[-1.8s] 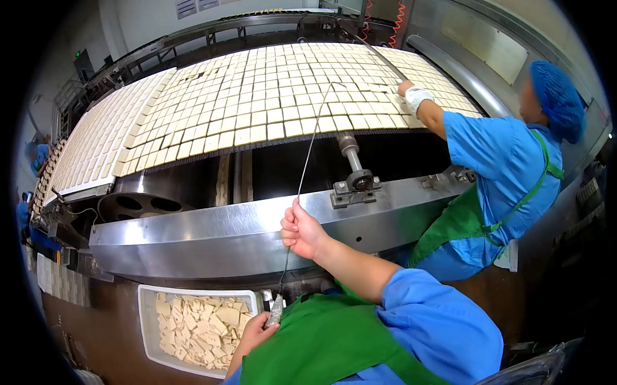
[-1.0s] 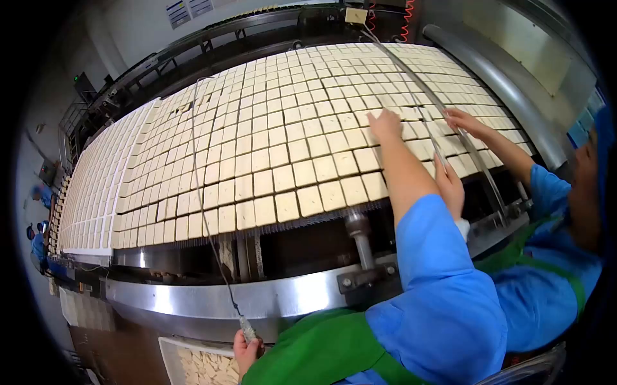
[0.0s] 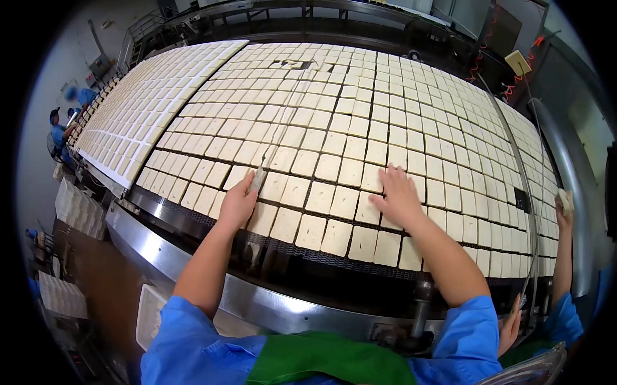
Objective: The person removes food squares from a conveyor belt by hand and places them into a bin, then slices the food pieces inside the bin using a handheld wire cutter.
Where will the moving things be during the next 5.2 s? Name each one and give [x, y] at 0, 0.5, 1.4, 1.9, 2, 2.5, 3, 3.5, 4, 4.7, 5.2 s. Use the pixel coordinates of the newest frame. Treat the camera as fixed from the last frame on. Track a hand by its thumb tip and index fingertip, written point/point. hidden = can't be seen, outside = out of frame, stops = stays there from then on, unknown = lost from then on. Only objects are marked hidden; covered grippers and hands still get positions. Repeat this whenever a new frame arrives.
long wire hook with foil-wrapped handle: [280, 125] [258, 117] [255, 122] [233, 223] [233, 234] [190, 122] [206, 122] [200, 118] [183, 117] [189, 180] [189, 118]
handful of pale food squares: [327, 67] [327, 67] [314, 64] [418, 133] [419, 152] [345, 198] [335, 208] [339, 209] [357, 186] [379, 122] [342, 144]
left hand: [255, 192]/[252, 174] [234, 182]/[234, 164] [220, 190]/[230, 176] [131, 311]/[142, 291] [128, 314]/[137, 296] [168, 193]/[169, 175] [179, 177]/[183, 161] [173, 174]/[180, 159] [157, 165]/[169, 155] [96, 253]/[105, 241] [159, 173]/[165, 159]
right hand: [374, 196]/[386, 170] [364, 203]/[374, 177] [365, 197]/[375, 174] [421, 130]/[404, 127] [414, 130]/[404, 126] [313, 188]/[321, 182] [297, 202]/[307, 193] [300, 200]/[310, 191] [323, 167]/[319, 163] [341, 111]/[326, 99] [288, 119]/[302, 118]

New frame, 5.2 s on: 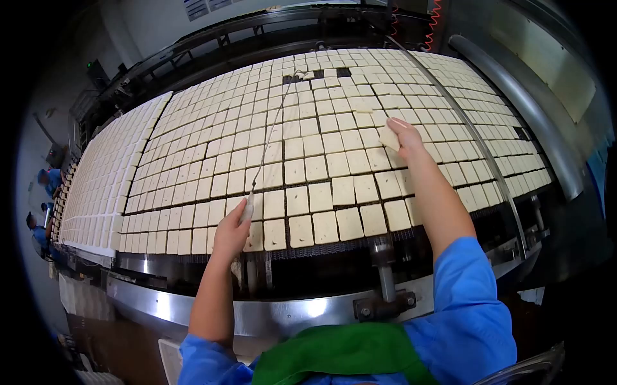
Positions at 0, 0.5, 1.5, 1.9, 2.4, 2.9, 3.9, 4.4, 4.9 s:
long wire hook with foil-wrapped handle: [269, 141] [274, 132] [252, 141] [267, 183] [221, 149] [247, 135] [160, 251] [127, 356] outside
handful of pale food squares: [389, 137] [368, 110] [367, 106] [363, 104] [369, 166] [348, 320] [271, 248] [146, 230] [95, 318]
left hand: [247, 221]/[244, 202] [253, 194]/[252, 177] [205, 226]/[213, 211] [183, 295]/[185, 276] [192, 221]/[195, 202] [222, 186]/[227, 170] [118, 347]/[120, 333] outside unknown
right hand: [389, 120]/[389, 118] [354, 111]/[367, 100] [372, 89]/[366, 93] [371, 84]/[362, 85] [380, 137]/[374, 127] [360, 309]/[354, 295] [270, 219]/[270, 197] [133, 205]/[127, 208] [79, 303]/[79, 306]

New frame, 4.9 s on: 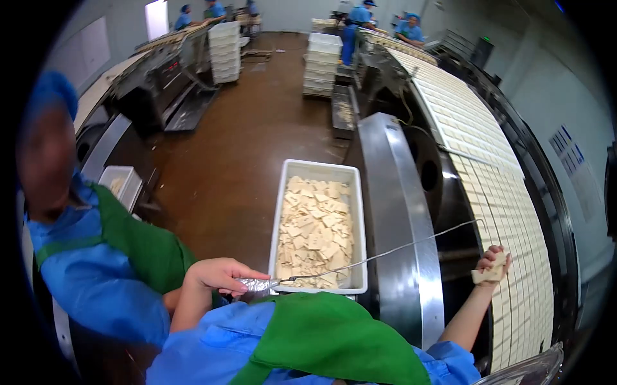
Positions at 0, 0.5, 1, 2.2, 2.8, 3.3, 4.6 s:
long wire hook with foil-wrapped handle: [371, 258] [279, 259] [256, 281] [202, 301] [208, 299] [182, 334] [255, 280]
handful of pale food squares: [490, 269] [349, 241] [335, 266] [346, 280] [347, 280] hidden hidden
left hand: [245, 290]/[265, 280] [243, 316]/[248, 298] [235, 339]/[233, 335] [70, 176]/[73, 168] [49, 130]/[47, 114] unknown
right hand: [509, 254]/[504, 248] [355, 226]/[348, 231] [330, 253]/[330, 259] [345, 276]/[342, 278] [341, 270]/[345, 278] [342, 261]/[343, 270] [325, 285]/[327, 274]

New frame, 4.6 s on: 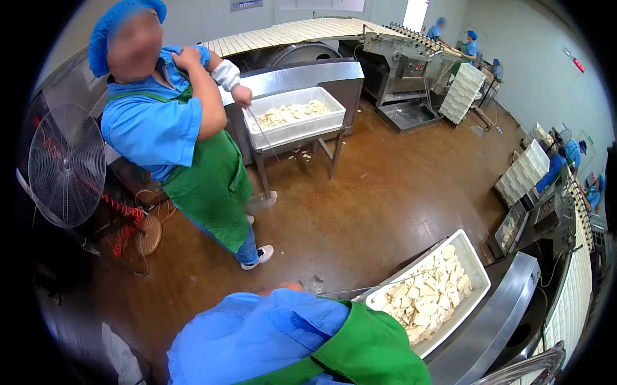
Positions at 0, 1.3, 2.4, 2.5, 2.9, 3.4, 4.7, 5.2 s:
long wire hook with foil-wrapped handle: [371, 287] [410, 285] [398, 302] [395, 304] [381, 306] [378, 296] hidden [381, 303]
white plastic bin of food scraps: [426, 294] [437, 291] [409, 313] [411, 313] [410, 314] [412, 303] hidden [410, 298]
left hand: [301, 300]/[298, 297] [384, 310]/[394, 300] [376, 316]/[386, 311] [377, 318]/[386, 312] [360, 325]/[372, 316] [353, 326]/[371, 313] unknown
right hand: [398, 339]/[407, 334] [404, 334]/[409, 332] [403, 335]/[404, 335] [405, 336]/[407, 336] [367, 360]/[387, 358] [377, 344]/[389, 341] unknown

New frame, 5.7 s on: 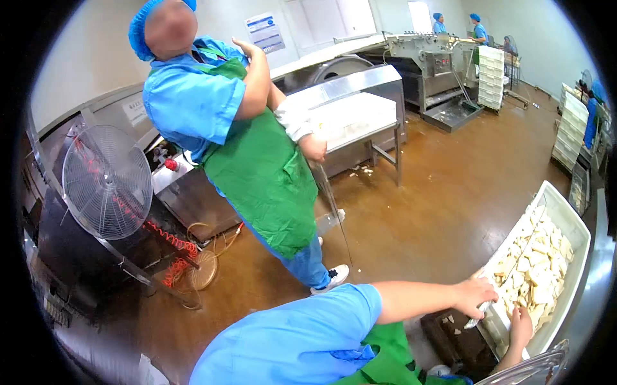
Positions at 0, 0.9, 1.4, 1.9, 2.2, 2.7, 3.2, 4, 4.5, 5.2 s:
long wire hook with foil-wrapped handle: [516, 262] [506, 276] [513, 298] [531, 301] [523, 305] [521, 285] [517, 288] [518, 282] stops
white plastic bin of food scraps: [532, 269] [533, 274] [529, 295] [527, 299] [527, 300] [529, 288] stops
left hand: [479, 317]/[492, 300] [478, 324]/[486, 307] [466, 337]/[480, 325] [461, 344]/[478, 334] [476, 346]/[491, 330] [499, 309]/[500, 308] [488, 334]/[488, 326] [489, 329]/[492, 317] [489, 330]/[489, 322] [491, 324]/[491, 317]
right hand: [517, 311]/[518, 312] [512, 320]/[510, 333] [500, 340]/[497, 349] [502, 345]/[497, 361] [500, 344]/[500, 354] [491, 332]/[501, 311] [484, 328]/[489, 326] [486, 327]/[494, 323] [486, 330]/[493, 331] [486, 328]/[493, 324]

